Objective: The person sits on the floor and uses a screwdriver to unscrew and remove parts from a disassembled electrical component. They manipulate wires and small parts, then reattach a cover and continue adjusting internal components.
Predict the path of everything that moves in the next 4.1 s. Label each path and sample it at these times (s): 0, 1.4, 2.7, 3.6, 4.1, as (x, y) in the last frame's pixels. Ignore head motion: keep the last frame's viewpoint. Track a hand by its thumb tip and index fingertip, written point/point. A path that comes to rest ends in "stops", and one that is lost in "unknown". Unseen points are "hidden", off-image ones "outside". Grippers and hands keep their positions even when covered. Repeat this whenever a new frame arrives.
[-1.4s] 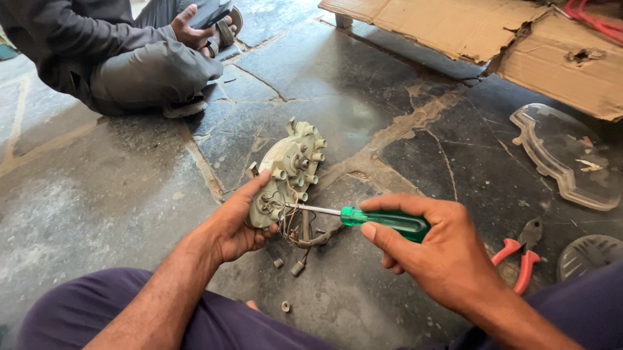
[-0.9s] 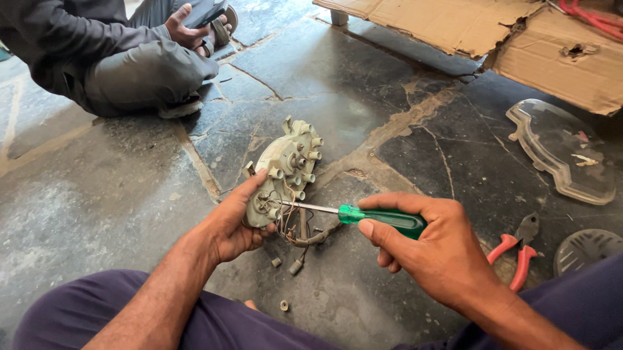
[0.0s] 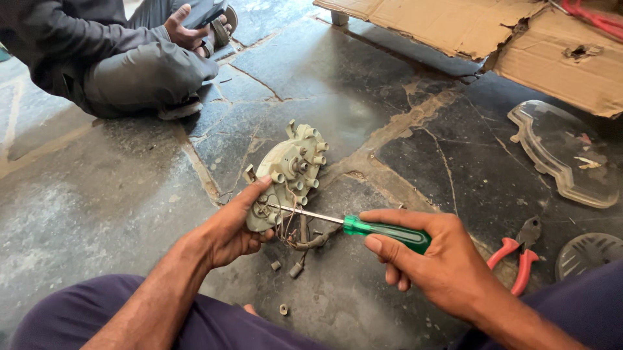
green-handled screwdriver: (356, 227) (344, 239) (314, 230) (348, 210) (349, 214)
right hand: (367, 242)/(360, 216) (340, 254)/(331, 228) (338, 260)/(321, 227) (373, 209)/(376, 191) (381, 206)/(371, 210)

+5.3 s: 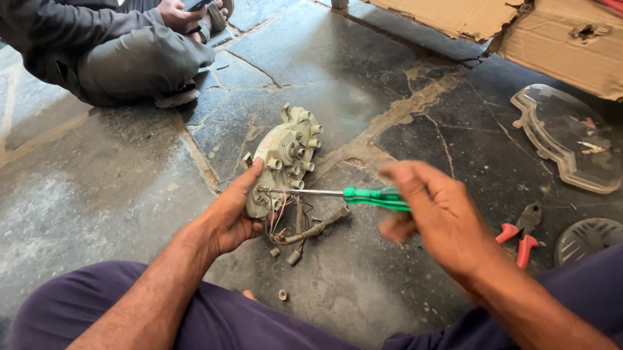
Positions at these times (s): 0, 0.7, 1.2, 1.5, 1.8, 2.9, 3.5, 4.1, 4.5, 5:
off-white speedometer cluster: (284, 161) (285, 160) (295, 159) (303, 161) (303, 159) (304, 158) (306, 157) (312, 156) (313, 157) (309, 151)
green-handled screwdriver: (352, 195) (356, 203) (363, 232) (334, 228) (332, 231) (323, 220) (327, 226) hidden hidden hidden
wiring harness with connectors: (302, 229) (302, 229) (304, 233) (305, 239) (306, 237) (303, 240) (301, 238) (298, 241) (298, 243) (288, 237)
left hand: (260, 160)/(283, 186) (261, 160)/(283, 186) (275, 166)/(283, 192) (290, 171)/(291, 188) (291, 170)/(292, 188) (291, 170)/(294, 188) (293, 171)/(297, 189) (301, 178)/(296, 186) (301, 178)/(296, 188) (294, 177)/(286, 183)
right hand: (389, 185)/(379, 172) (397, 185)/(382, 192) (365, 246)/(359, 228) (350, 238)/(362, 253) (347, 247)/(356, 244) (330, 236)/(344, 232) (329, 230)/(344, 226) (305, 202)/(308, 212) (305, 203)/(310, 211) (302, 201)/(302, 210)

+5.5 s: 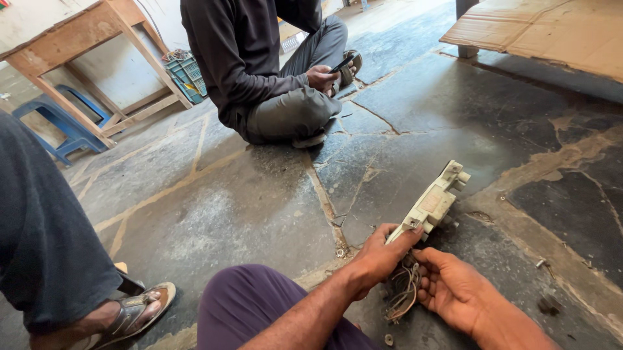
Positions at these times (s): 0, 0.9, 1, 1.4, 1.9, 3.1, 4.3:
off-white speedometer cluster: (431, 205) (433, 208) (433, 208) (445, 213) (442, 213) (441, 212) (436, 214)
left hand: (417, 229)/(405, 234) (417, 233)/(402, 232) (418, 233)/(402, 232) (421, 232)/(417, 240) (422, 231)/(415, 240) (420, 231)/(416, 240) (417, 229)/(417, 248)
right hand: (417, 251)/(419, 261) (419, 254)/(426, 266) (420, 255)/(427, 266) (421, 256)/(431, 264) (426, 257)/(429, 261) (425, 260)/(428, 261) (419, 257)/(428, 271)

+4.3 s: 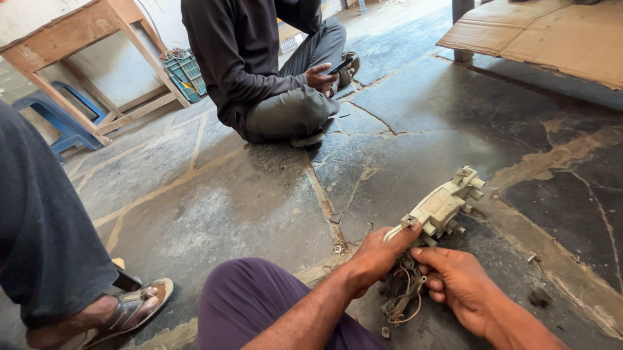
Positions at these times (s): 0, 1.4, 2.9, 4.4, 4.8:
right hand: (417, 252)/(425, 266) (408, 260)/(416, 277) (420, 256)/(418, 267) stops

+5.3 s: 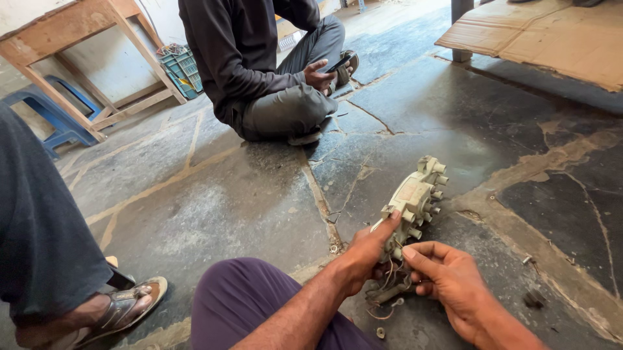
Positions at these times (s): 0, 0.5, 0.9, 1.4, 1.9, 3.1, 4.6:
off-white speedometer cluster: (412, 202) (412, 203) (411, 200) (413, 200) (414, 199) (404, 196) (429, 204)
wiring harness with connectors: (388, 288) (385, 287) (383, 287) (383, 288) (382, 292) (392, 287) (392, 303)
left hand: (395, 211)/(406, 240) (395, 213)/(406, 235) (394, 213)/(405, 231) (396, 210)/(406, 235) (394, 210)/(402, 228) (386, 198)/(405, 219) (412, 220)/(424, 236)
right hand: (408, 254)/(405, 258) (407, 256)/(400, 262) (404, 265)/(401, 264) (397, 269)/(399, 269) (395, 273)/(389, 266) (457, 267)/(457, 262) (408, 257)/(418, 254)

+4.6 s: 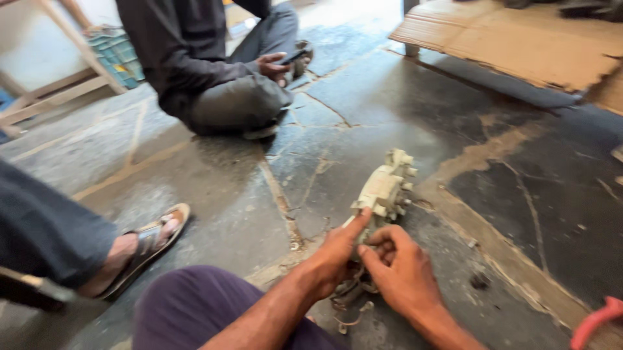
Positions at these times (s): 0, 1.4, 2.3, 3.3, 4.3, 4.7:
off-white speedometer cluster: (383, 194) (380, 202) (375, 198) (376, 196) (365, 197) (375, 199)
wiring harness with connectors: (352, 294) (350, 295) (347, 291) (349, 286) (363, 287) (365, 300)
left hand: (367, 211)/(379, 226) (365, 211)/(379, 236) (359, 211)/(373, 232) (362, 210)/(376, 227) (348, 196)/(370, 222) (364, 210)/(363, 226)
right hand: (365, 248)/(374, 244) (396, 230)/(394, 251) (365, 245)/(366, 256) (364, 251)/(367, 251) (375, 249)/(379, 253) (383, 272)/(393, 276)

